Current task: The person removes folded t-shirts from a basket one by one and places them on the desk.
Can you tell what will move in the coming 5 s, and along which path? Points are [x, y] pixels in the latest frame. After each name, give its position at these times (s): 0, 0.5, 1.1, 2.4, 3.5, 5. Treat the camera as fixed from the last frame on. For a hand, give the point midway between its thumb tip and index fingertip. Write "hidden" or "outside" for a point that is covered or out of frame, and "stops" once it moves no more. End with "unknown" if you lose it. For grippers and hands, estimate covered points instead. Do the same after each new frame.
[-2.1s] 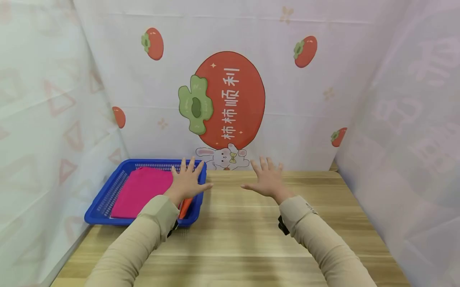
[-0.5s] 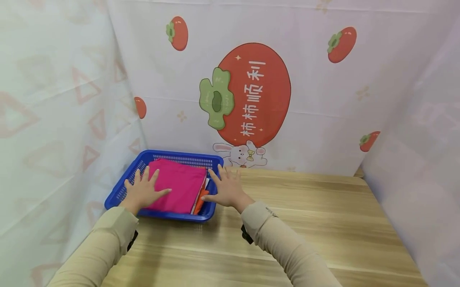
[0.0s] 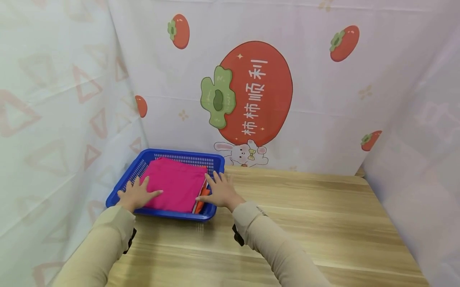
folded pink t-shirt: [172, 184] [172, 184] [175, 183] [177, 181] [177, 181] [183, 181]
left hand: [154, 185] [148, 191] [143, 192] unknown
right hand: [200, 186] [196, 191] [189, 197] [193, 190] [190, 192] [208, 180]

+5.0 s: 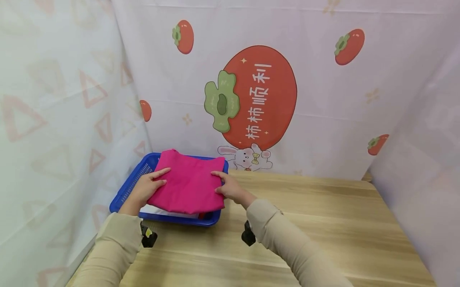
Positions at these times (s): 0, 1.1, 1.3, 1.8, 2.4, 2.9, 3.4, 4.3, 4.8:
folded pink t-shirt: [188, 182] [252, 183] [259, 186] [269, 195] [271, 202] [269, 205] stops
left hand: [167, 175] [232, 179] [239, 181] [248, 187] [251, 195] [246, 202] [246, 205] [246, 200] [249, 194]
right hand: [212, 183] [275, 185] [282, 188] [289, 196] [291, 203] [294, 212] [293, 213] [299, 210] [293, 210]

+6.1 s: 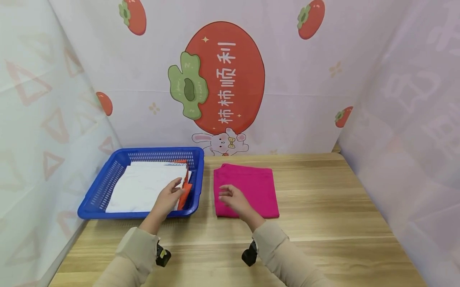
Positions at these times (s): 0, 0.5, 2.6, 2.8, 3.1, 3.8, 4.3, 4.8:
left hand: [182, 185] [165, 188] unknown
right hand: [218, 193] [201, 192] [168, 199] [169, 196] [169, 194] [172, 195] [173, 191] [173, 184]

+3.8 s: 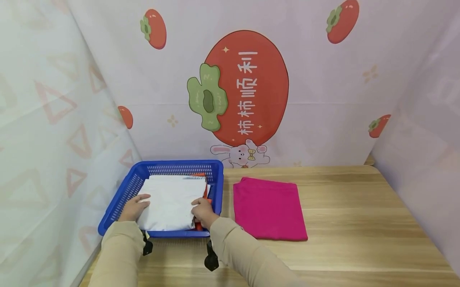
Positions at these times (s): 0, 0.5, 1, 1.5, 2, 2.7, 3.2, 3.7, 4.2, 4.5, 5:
folded white t-shirt: [171, 203] [170, 201] [167, 198] [170, 195] [180, 194] [201, 203] [225, 211] [252, 215] [282, 216] [298, 216] [322, 210]
left hand: [147, 200] [146, 198] [145, 191] [145, 187] [153, 189] [173, 200] [199, 207] [227, 209] [257, 210] [273, 207] [296, 199]
right hand: [190, 209] [192, 206] [192, 199] [196, 195] [208, 195] [232, 203] [256, 212] [285, 219] [315, 222] [332, 221] [357, 213]

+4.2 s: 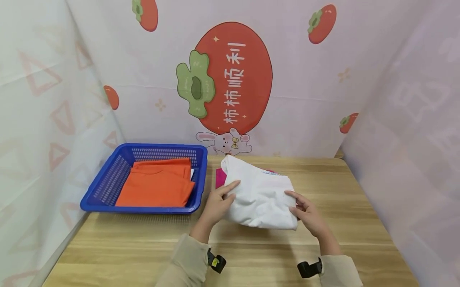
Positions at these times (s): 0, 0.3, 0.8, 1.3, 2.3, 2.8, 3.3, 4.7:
folded white t-shirt: [259, 195] [273, 195] [294, 191] [306, 193] [313, 202] [316, 199] stops
left hand: [238, 189] [251, 187] [272, 182] [287, 180] [291, 198] [294, 199] [294, 202] [261, 184]
right hand: [288, 202] [301, 201] [323, 195] [336, 194] [344, 212] [350, 209] [351, 211] [304, 189]

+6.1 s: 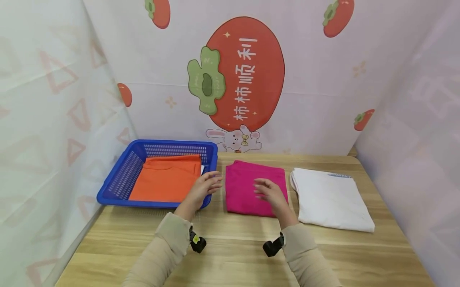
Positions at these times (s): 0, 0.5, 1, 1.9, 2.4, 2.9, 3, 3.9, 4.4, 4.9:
left hand: [218, 175] [200, 176] [179, 174] [155, 177] unknown
right hand: [256, 183] [234, 181] [214, 181] [183, 188] [185, 191] [184, 191] [183, 189] [182, 183] stops

